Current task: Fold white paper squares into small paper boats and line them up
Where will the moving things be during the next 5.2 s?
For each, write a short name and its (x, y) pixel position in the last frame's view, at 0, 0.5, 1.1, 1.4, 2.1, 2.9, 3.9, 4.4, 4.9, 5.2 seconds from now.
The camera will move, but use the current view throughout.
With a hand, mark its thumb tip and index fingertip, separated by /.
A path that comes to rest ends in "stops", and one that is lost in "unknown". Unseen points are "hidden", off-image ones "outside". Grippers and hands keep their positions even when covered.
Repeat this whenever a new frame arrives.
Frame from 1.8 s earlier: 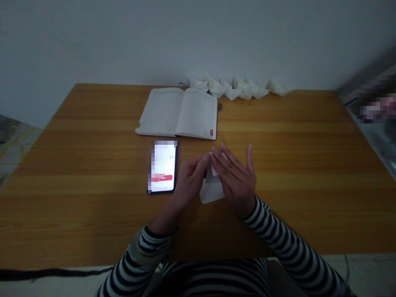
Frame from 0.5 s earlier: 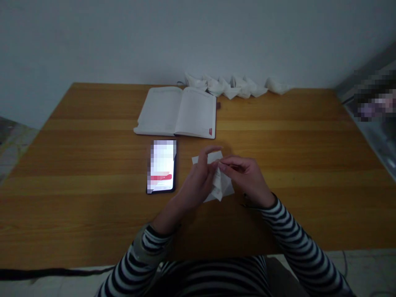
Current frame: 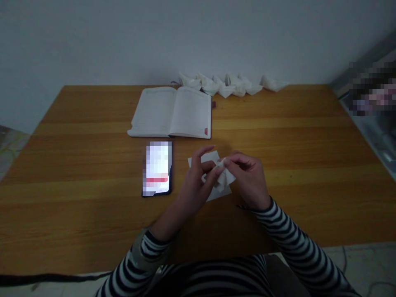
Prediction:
folded white paper: (223, 175) (226, 171) (227, 172) (224, 167) (223, 171) (224, 167) (227, 169) (224, 164) (223, 165) (222, 167)
left hand: (222, 169)/(217, 148) (219, 166)/(220, 160) (219, 166)/(216, 161) (219, 164)/(214, 164) (218, 165)/(216, 171) (219, 167)/(217, 170) (221, 169)/(227, 162) (214, 163)/(219, 160) (214, 163)/(215, 169) (212, 165)/(214, 171)
right hand: (223, 162)/(222, 165) (229, 157)/(227, 156) (230, 158)/(228, 157) (229, 157)/(227, 157) (227, 161)/(226, 159) (228, 157)/(226, 161) (233, 154)/(232, 163) (222, 160)/(220, 168) (219, 162)/(221, 173) (221, 159)/(221, 173)

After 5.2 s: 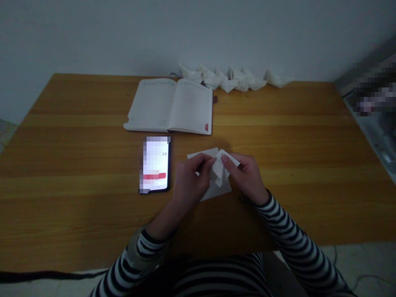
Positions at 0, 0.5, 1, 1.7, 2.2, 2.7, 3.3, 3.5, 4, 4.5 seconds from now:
folded white paper: (223, 165) (215, 159) (216, 158) (211, 163) (215, 152) (218, 152) (216, 156) (216, 156) (220, 157) (220, 158)
left hand: (213, 162)/(214, 169) (208, 156)/(207, 163) (210, 156)/(208, 165) (207, 153)/(202, 163) (202, 148)/(204, 146) (209, 156)/(213, 150) (208, 154)/(210, 153) (210, 155)/(209, 155) (216, 156)/(218, 151) (210, 152)/(217, 151)
right hand: (222, 157)/(222, 171) (217, 159)/(218, 171) (214, 160)/(210, 165) (211, 170)/(208, 167) (225, 157)/(220, 154) (229, 155)/(226, 156) (221, 159)/(218, 156) (218, 159)/(217, 158) (220, 159)/(222, 162) (223, 157)/(221, 162)

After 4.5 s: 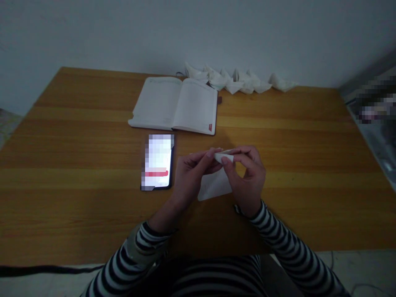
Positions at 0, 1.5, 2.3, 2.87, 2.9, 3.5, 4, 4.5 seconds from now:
folded white paper: (223, 158) (230, 155) (230, 157) (228, 172) (228, 172) (227, 169) (218, 171) (234, 157)
left hand: (214, 151)/(221, 151) (220, 156)/(220, 152) (224, 159)/(211, 137) (220, 161)/(219, 171) (219, 160)/(218, 171) (211, 151)/(209, 167) (217, 156)/(212, 173) (224, 162)/(221, 184)
right hand: (227, 158)/(225, 162) (227, 156)/(230, 162) (228, 154)/(237, 147) (224, 166)/(229, 177) (224, 165)/(229, 177) (226, 160)/(232, 173) (218, 164)/(225, 179) (245, 149)/(244, 165)

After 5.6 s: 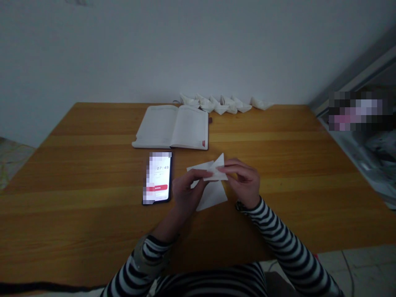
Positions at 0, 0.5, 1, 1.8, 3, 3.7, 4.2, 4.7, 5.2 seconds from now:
left hand: (210, 177)/(210, 176) (211, 171)/(208, 171) (210, 172)/(206, 172) (208, 168)/(199, 164) (218, 174)/(214, 178) (219, 176)/(211, 182) (215, 171)/(207, 177) (216, 174)/(213, 168) (207, 166)/(203, 162)
right hand: (222, 176)/(219, 172) (218, 172)/(221, 172) (220, 172)/(223, 172) (217, 168)/(223, 166) (222, 175)/(215, 180) (224, 176)/(217, 184) (212, 176)/(215, 184) (222, 170)/(224, 184) (216, 170)/(218, 185)

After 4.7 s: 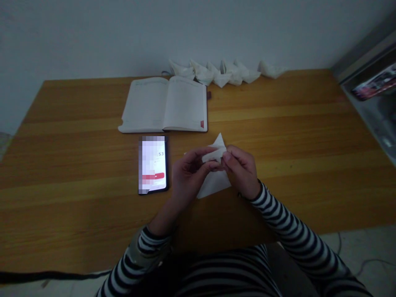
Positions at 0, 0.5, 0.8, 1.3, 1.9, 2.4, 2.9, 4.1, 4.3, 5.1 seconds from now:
folded white paper: (216, 150) (213, 148) (213, 148) (214, 148) (216, 150) (214, 151) (213, 151) (217, 158) (216, 157) (213, 158)
left hand: (217, 160)/(213, 153) (206, 150)/(202, 146) (209, 150)/(206, 147) (207, 150)/(205, 151) (209, 151)/(207, 152) (209, 150)/(209, 169) (199, 151)/(210, 163) (208, 157)/(214, 153) (198, 147)/(213, 149) (208, 154)/(210, 155)
right hand: (224, 155)/(227, 171) (217, 156)/(220, 172) (220, 151)/(224, 170) (219, 151)/(223, 169) (217, 150)/(223, 168) (226, 149)/(223, 169) (221, 148)/(222, 170) (221, 153)/(220, 152) (222, 155)/(219, 157) (216, 153)/(214, 151)

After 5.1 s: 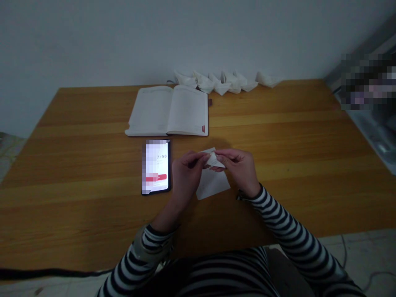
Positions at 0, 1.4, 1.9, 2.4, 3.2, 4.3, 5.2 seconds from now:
left hand: (208, 157)/(210, 157) (212, 155)/(213, 172) (216, 156)/(213, 167) (206, 156)/(205, 162) (208, 155)/(204, 158) (210, 152)/(210, 157) (209, 156)/(211, 161)
right hand: (216, 156)/(214, 153) (219, 154)/(217, 154) (222, 153)/(219, 153) (216, 161)/(217, 160) (214, 165)/(207, 160) (216, 165)/(207, 158) (208, 163)/(202, 167)

